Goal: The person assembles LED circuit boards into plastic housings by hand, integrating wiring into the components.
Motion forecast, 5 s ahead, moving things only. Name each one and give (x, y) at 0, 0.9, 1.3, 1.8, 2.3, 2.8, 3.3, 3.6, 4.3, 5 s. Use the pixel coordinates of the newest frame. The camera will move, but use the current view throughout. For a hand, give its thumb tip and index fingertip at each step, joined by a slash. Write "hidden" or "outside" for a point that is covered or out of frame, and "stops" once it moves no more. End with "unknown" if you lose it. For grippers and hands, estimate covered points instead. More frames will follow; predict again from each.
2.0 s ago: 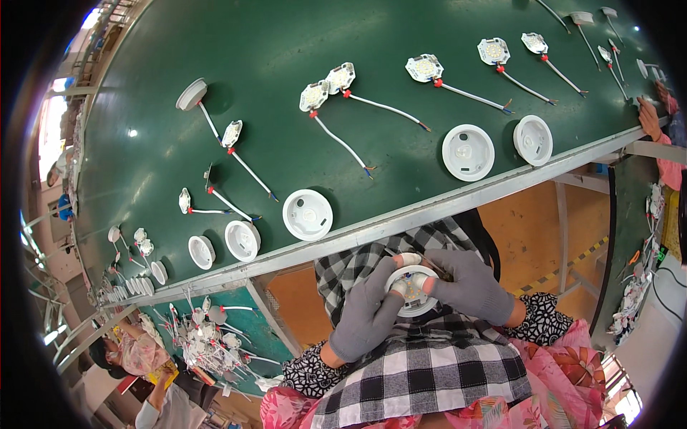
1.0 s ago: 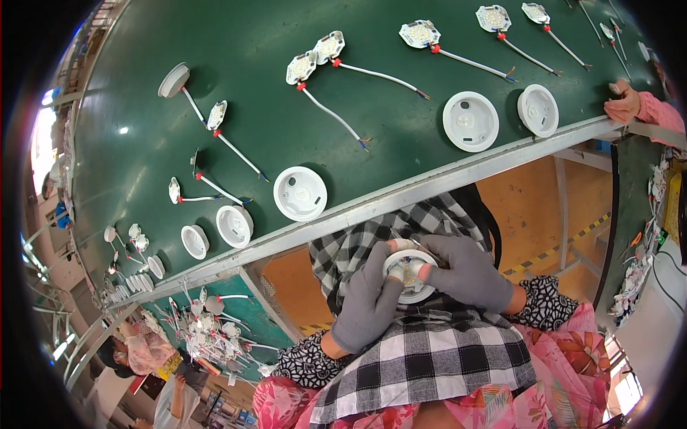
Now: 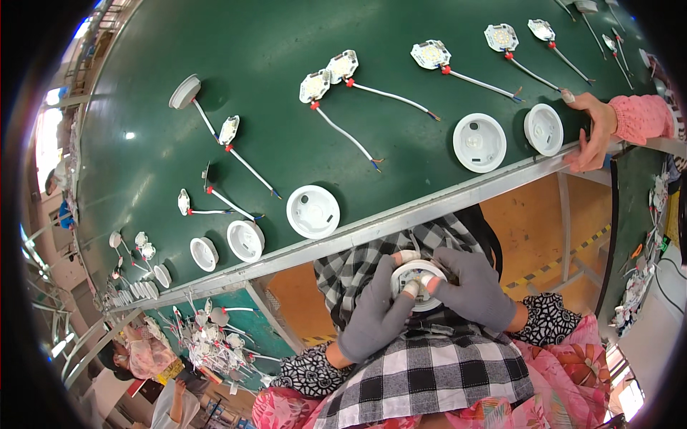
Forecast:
round white housing with wired LED board: (419, 284) (422, 285) (414, 286) (407, 282) (403, 283) (396, 285) (392, 294) (390, 296) (388, 299) (393, 305)
left hand: (414, 290)/(412, 258) (409, 284)/(413, 257) (403, 283)/(409, 259) (407, 290)/(401, 255) (410, 298)/(397, 254) (404, 303)/(388, 261) (397, 313)/(380, 273) (397, 311)/(377, 274) (396, 310)/(384, 279) (381, 306)/(385, 279)

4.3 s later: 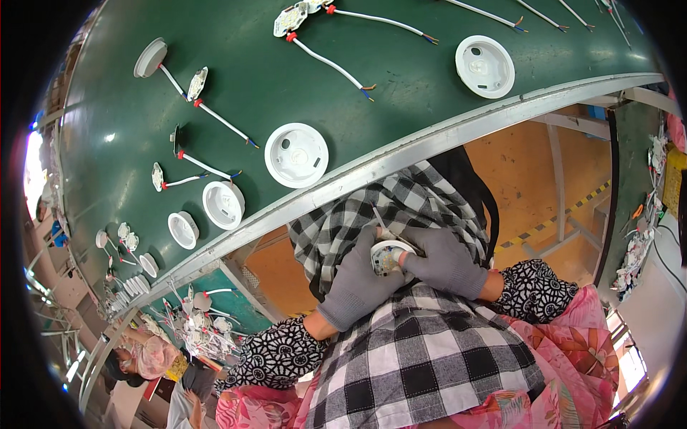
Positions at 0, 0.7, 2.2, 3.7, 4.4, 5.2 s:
left hand: (401, 269)/(384, 236) (384, 265)/(385, 234) (386, 256)/(388, 225) (389, 261)/(386, 249) (389, 247)/(384, 238) (390, 249)/(385, 242)
right hand: (399, 254)/(398, 240) (403, 258)/(395, 246) (398, 243)/(389, 226) (426, 277)/(430, 263) (413, 264)/(416, 250) (412, 259)/(406, 244)

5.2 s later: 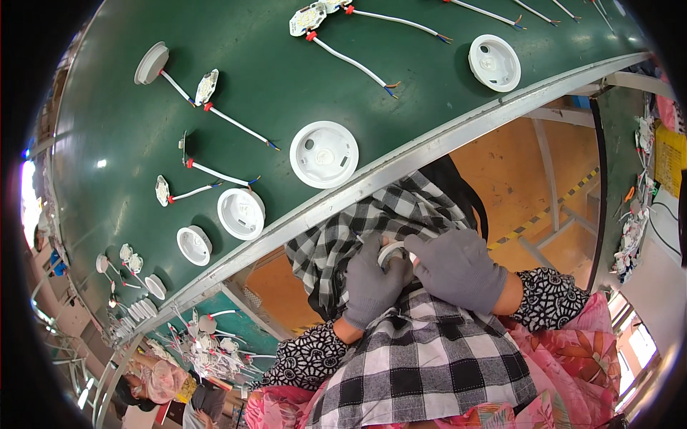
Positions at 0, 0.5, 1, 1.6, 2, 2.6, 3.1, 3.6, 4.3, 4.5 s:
round white housing with wired LED board: (394, 258) (395, 250) (394, 226) (388, 258) (383, 274) (383, 269) stops
left hand: (396, 253)/(391, 246) (386, 244)/(391, 228) (395, 240)/(393, 207) (389, 253)/(388, 232) (389, 265)/(384, 250) stops
right hand: (420, 261)/(413, 246) (431, 247)/(436, 224) (422, 233)/(415, 215) (401, 229)/(403, 218) (424, 271)/(424, 260) (417, 278)/(418, 264) (414, 271)/(414, 261) (413, 269)/(410, 257) stops

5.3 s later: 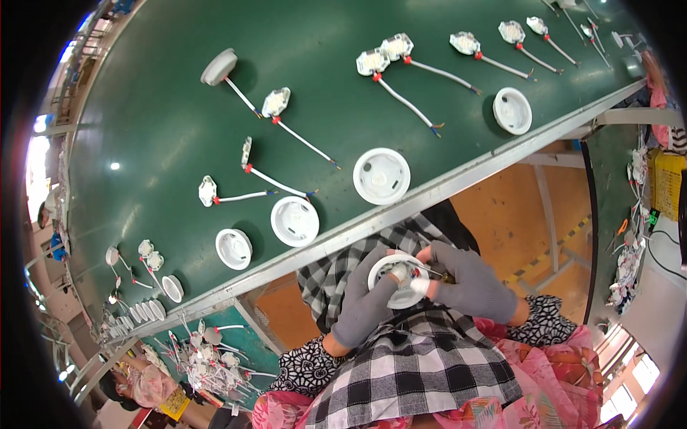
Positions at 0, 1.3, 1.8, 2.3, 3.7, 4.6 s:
round white housing with wired LED board: (399, 281) outside outside outside outside hidden
LED board with white cable and red grommet: (276, 103) (276, 103) (279, 104) (359, 97) (429, 214) hidden
left hand: (398, 274)/(404, 256) (311, 224)/(334, 208) (285, 112)/(261, 106) (335, 111)/(324, 85) (352, 273)/(353, 249) (346, 295)/(331, 287)
right hand: (421, 283)/(425, 258) outside outside/(417, 3) (358, 81)/(357, 103) (435, 220)/(417, 221) (460, 161)/(457, 161)

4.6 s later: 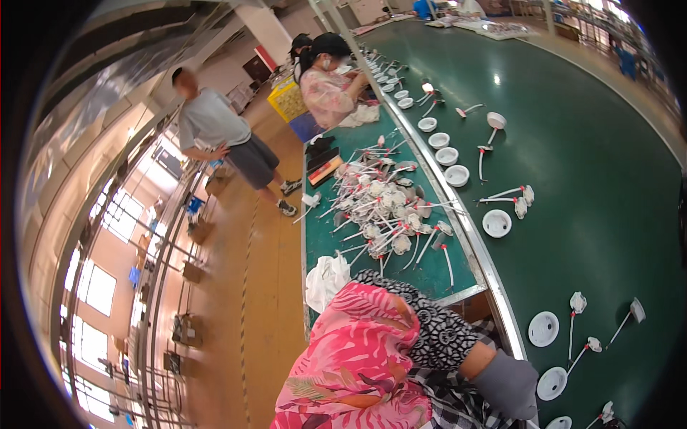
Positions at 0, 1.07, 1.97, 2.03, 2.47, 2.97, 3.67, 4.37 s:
LED board with white cable and red grommet: hidden (486, 187) (512, 225) (512, 226) (523, 237) (514, 235) (518, 241) (525, 244)
small white lamp unit with cable: (311, 201) (303, 197) (255, 191) (254, 192) (247, 191) (244, 192) (244, 183) (245, 180)
left hand: (508, 413)/(516, 404) (315, 208)/(296, 194) (273, 195)/(243, 190) (273, 195)/(243, 190) (267, 193)/(235, 193) (252, 201)/(244, 193) (246, 195)/(254, 186) (253, 187)/(243, 178)
right hand: outside (475, 186)/(480, 196) (504, 220)/(504, 229) (506, 219)/(506, 229) (517, 230)/(514, 234) (507, 231)/(504, 235) (509, 239)/(516, 239) (514, 246)/(520, 243)

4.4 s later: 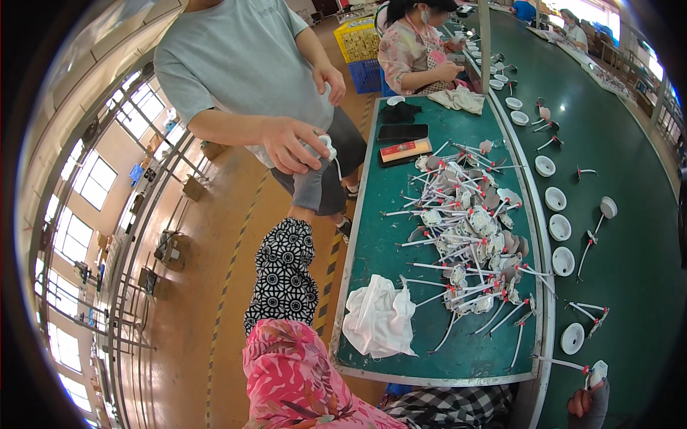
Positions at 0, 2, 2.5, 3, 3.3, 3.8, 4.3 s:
LED board with white cable and red grommet: (597, 374) outside hidden hidden hidden hidden hidden
small white lamp unit with cable: (325, 148) (310, 55) hidden hidden hidden hidden hidden
left hand: (320, 147)/(310, 130) outside unknown
right hand: (594, 379)/(592, 368) outside unknown

